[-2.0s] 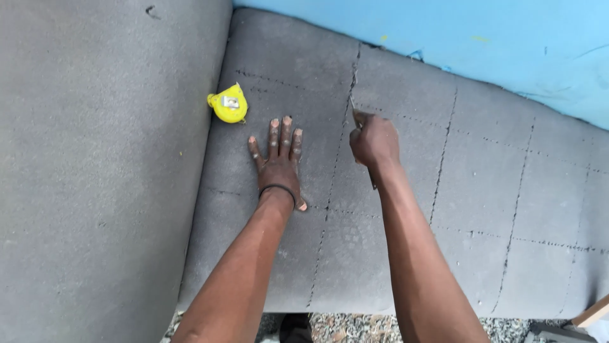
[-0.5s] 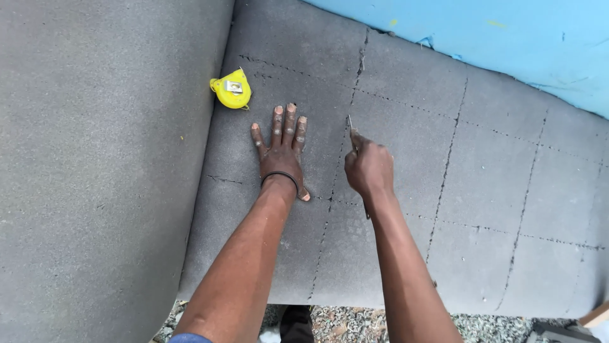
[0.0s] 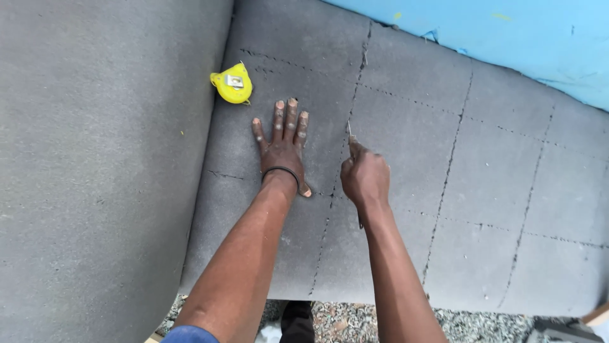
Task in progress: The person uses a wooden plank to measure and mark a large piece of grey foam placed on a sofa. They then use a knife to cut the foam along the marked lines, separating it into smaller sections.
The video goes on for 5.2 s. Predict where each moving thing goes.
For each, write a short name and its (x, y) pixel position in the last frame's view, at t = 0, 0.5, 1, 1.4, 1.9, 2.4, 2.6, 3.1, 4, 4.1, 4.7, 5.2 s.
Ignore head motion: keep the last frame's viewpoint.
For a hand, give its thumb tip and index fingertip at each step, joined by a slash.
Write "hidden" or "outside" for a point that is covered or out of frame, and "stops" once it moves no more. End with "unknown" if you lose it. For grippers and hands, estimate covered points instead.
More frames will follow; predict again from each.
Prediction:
thin metal knife blade: (354, 154) (348, 167) (345, 176) (344, 190) (339, 203) (335, 219) (335, 219) (335, 226) (331, 223) (331, 223) (338, 237) (332, 212)
left hand: (306, 195)/(303, 115) (305, 195)/(302, 117) (306, 194)/(303, 116) (306, 194)/(303, 116) (305, 196)/(302, 117) (304, 195)/(299, 117) (306, 195)/(301, 116) (306, 193)/(304, 115) (304, 194)/(311, 161) (306, 194)/(313, 162) (318, 210)/(313, 171) (319, 211)/(313, 171)
right hand: (350, 164)/(350, 148) (343, 178)/(342, 160) (335, 183)/(335, 168) (340, 198)/(339, 178) (331, 213)/(333, 195) (328, 230)/(330, 208) (334, 233)/(334, 212) (330, 241)/(330, 221) (325, 243)/(327, 224) (326, 244)/(329, 226) (340, 264)/(337, 245) (332, 229)/(334, 206)

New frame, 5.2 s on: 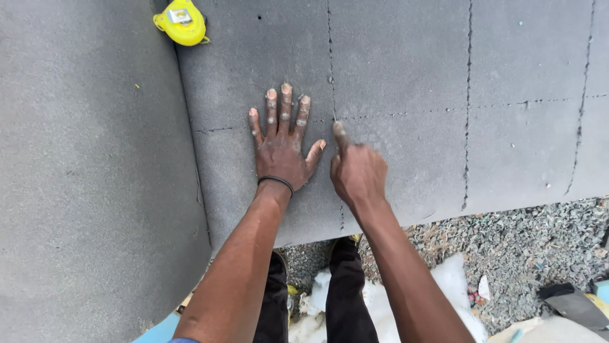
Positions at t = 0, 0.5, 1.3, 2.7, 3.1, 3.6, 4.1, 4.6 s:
thin metal knife blade: (341, 139) (342, 147) (344, 157) (344, 196) (351, 224) (351, 244) (349, 245) (344, 237)
left hand: (325, 141)/(305, 99) (325, 140)/(306, 98) (325, 140)/(305, 99) (320, 142)/(302, 98) (322, 140)/(304, 96) (335, 178)/(309, 138) (336, 201)/(318, 166) (338, 202)/(319, 167)
right hand: (346, 156)/(342, 132) (347, 165)/(342, 146) (344, 177)/(340, 162) (347, 206)/(340, 181) (355, 241)/(350, 214) (353, 268)/(351, 237) (352, 266)/(352, 237) (341, 255)/(343, 240)

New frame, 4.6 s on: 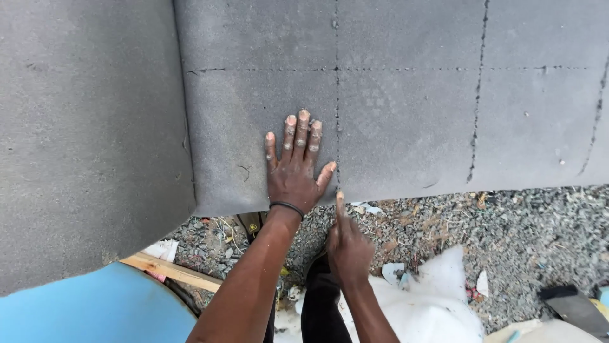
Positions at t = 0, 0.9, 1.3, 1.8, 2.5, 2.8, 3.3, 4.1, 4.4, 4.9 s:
thin metal knife blade: (340, 208) (398, 227) (432, 238) (479, 210) outside outside outside outside outside outside
left hand: (335, 164)/(317, 124) (337, 163)/(322, 120) (329, 167)/(314, 119) (329, 169)/(312, 118) (518, 129)/(510, 71) (556, 144)/outside (540, 142)/(571, 99) (580, 47)/outside (580, 43)/outside (587, 35)/outside

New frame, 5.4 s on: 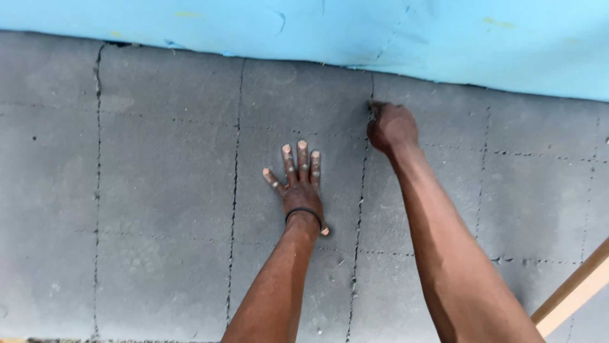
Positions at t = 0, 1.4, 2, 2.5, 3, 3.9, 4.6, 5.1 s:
thin metal knife blade: (373, 111) (366, 175) (360, 217) (360, 253) (357, 286) (352, 328) (349, 312) (349, 293)
left hand: (315, 222)/(315, 156) (307, 224)/(316, 157) (314, 229)/(314, 156) (324, 233)/(313, 157) (339, 291)/(315, 250) stops
right hand: (375, 123)/(372, 132) (363, 188)/(363, 171) (363, 232)/(362, 211) (367, 265)/(358, 242) (358, 298)/(353, 272) (350, 342)/(347, 316) (349, 333)/(349, 307) (346, 318)/(346, 296)

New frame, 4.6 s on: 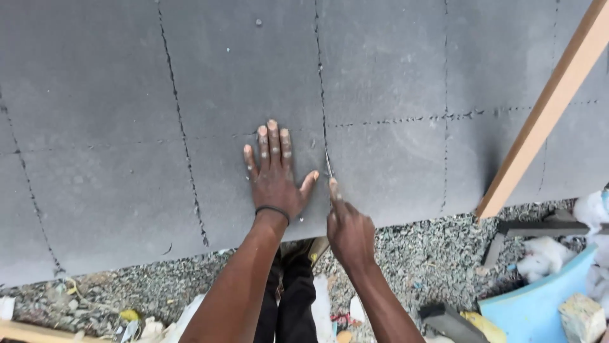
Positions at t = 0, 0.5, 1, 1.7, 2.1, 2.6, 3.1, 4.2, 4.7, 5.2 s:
thin metal knife blade: (334, 190) (331, 172) (326, 127) (332, 152) (332, 165) (331, 183) (335, 201) (337, 262) (338, 276) (374, 244)
right hand: (337, 209)/(333, 186) (332, 195)/(329, 178) (326, 147)/(322, 120) (330, 173)/(327, 155) (334, 182)/(330, 166) (331, 201)/(329, 186) (338, 224)/(330, 200) (332, 267)/(337, 259) (333, 290)/(341, 283) (374, 241)/(372, 243)

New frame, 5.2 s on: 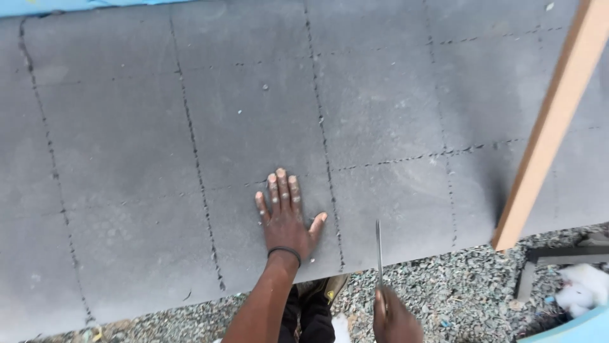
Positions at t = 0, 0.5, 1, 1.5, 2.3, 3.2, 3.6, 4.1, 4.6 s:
thin metal knife blade: (381, 281) (390, 207) (390, 207) (568, 201) (456, 228) (379, 146) (492, 166) (515, 79) outside
long wooden plank: (552, 112) (552, 112) (552, 112) (552, 112) (273, 135) (143, 163) (195, 144) (248, 134) (248, 134)
left hand: (325, 213)/(293, 177) (321, 212)/(289, 177) (317, 213)/(282, 178) (568, 106)/(482, 83) (395, 163)/(378, 184) (131, 134)/(133, 158) (224, 135)/(177, 167) (410, 23)/(394, 9) (411, 7)/outside
right hand: (380, 278)/(380, 279) (390, 211)/(385, 212) (387, 214)/(382, 215) (529, 205)/(546, 203) (442, 255)/(459, 243) (385, 165)/(382, 158) (494, 169)/(490, 157) (522, 91)/(508, 74) (495, 13)/(485, 13)

